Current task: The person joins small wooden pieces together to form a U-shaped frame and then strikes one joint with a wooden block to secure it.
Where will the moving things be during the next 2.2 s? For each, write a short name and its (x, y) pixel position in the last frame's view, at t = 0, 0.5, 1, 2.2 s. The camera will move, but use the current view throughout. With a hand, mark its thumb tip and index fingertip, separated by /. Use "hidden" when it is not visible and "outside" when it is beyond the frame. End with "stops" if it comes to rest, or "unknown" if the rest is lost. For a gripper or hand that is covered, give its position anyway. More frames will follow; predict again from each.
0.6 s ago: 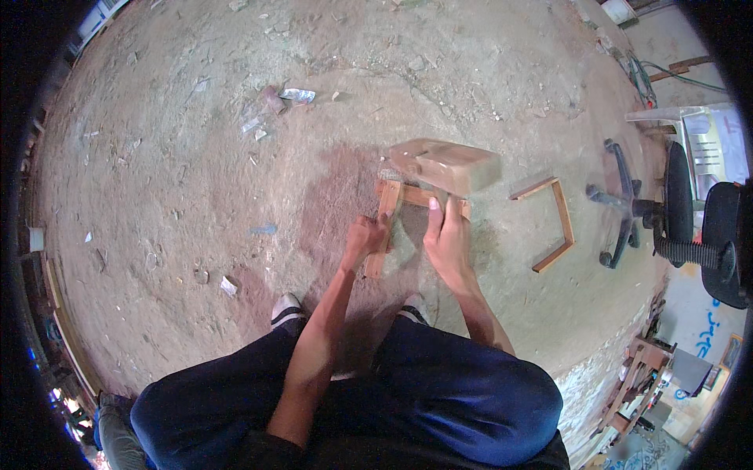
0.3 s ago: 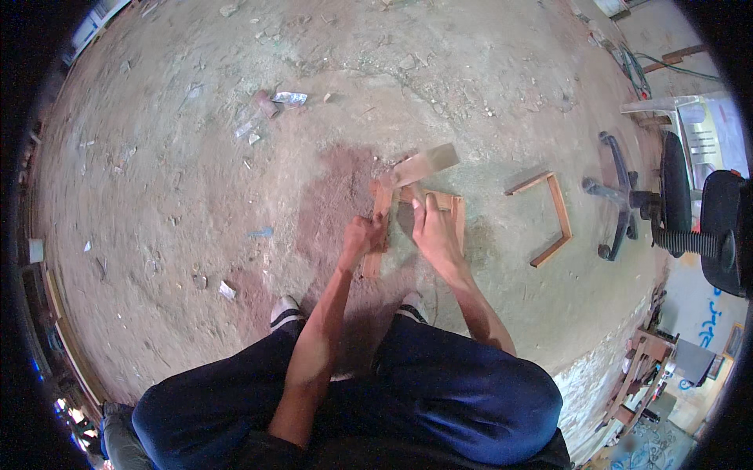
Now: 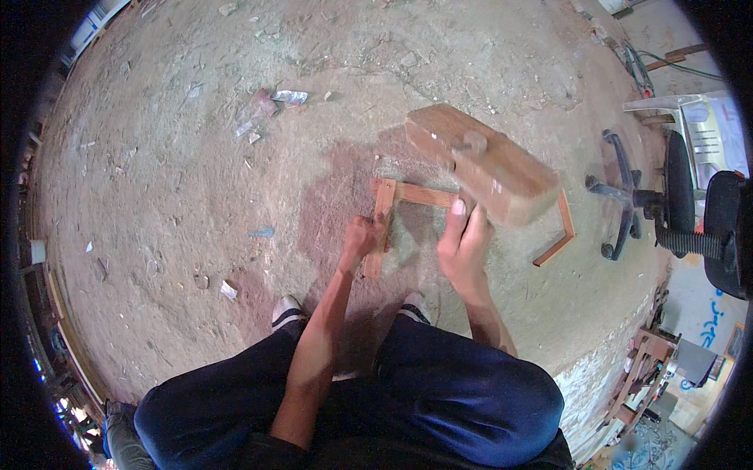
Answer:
wooden mallet: (481, 164) (463, 180) (501, 210) (561, 233)
U-shaped wooden frame: (420, 195) (426, 196) (426, 197) (442, 249)
left hand: (380, 217)/(372, 228) (390, 212)/(379, 234) (390, 212)/(381, 224) (385, 231)/(375, 203)
right hand: (453, 205)/(457, 193) (452, 207)/(452, 207) (490, 230)/(483, 240) (545, 247)/(536, 257)

